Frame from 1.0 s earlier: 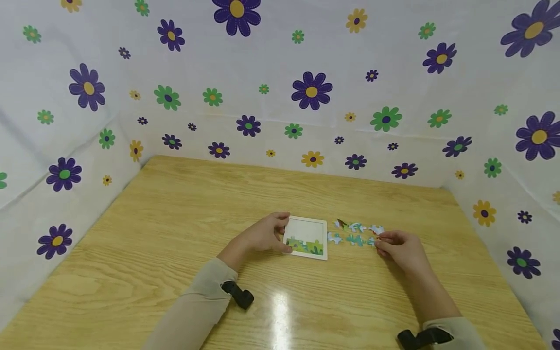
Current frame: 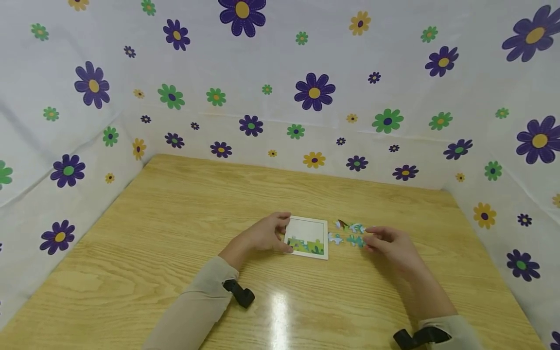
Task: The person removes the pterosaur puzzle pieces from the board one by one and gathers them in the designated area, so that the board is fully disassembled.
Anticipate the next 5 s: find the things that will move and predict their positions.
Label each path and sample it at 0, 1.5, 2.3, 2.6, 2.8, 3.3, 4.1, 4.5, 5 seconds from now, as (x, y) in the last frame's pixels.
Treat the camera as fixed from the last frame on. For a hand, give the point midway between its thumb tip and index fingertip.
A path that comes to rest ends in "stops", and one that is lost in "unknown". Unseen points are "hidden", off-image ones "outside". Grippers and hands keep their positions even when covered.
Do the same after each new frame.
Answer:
green corner puzzle piece with dark stripe: (293, 243) (293, 243) (293, 242) (294, 241) (296, 240) (311, 239) (334, 245) stops
right hand: (364, 231) (300, 234) (296, 237) (298, 235) (299, 233) (317, 236) (336, 243) stops

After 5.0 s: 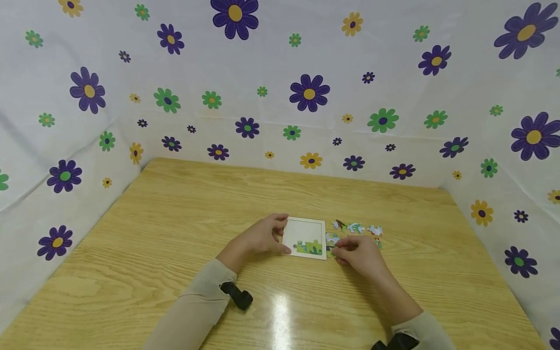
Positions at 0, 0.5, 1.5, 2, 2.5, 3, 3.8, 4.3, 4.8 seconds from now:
yellow-green edge puzzle piece: (303, 248) (303, 248) (303, 248) (302, 248) (311, 248) (339, 247) (354, 251) (353, 251) hidden
right hand: (333, 247) (331, 242) (307, 244) (308, 243) (318, 242) (343, 242) (356, 249) (357, 250) (336, 241)

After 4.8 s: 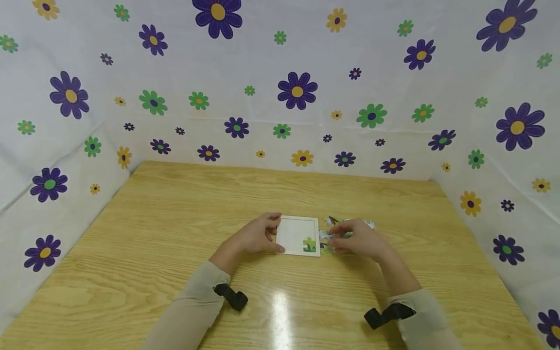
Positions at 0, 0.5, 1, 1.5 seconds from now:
green corner puzzle piece with dark leaves: (310, 245) (308, 246) (310, 245) (321, 247)
right hand: (328, 237) (307, 243) (310, 240) (324, 241)

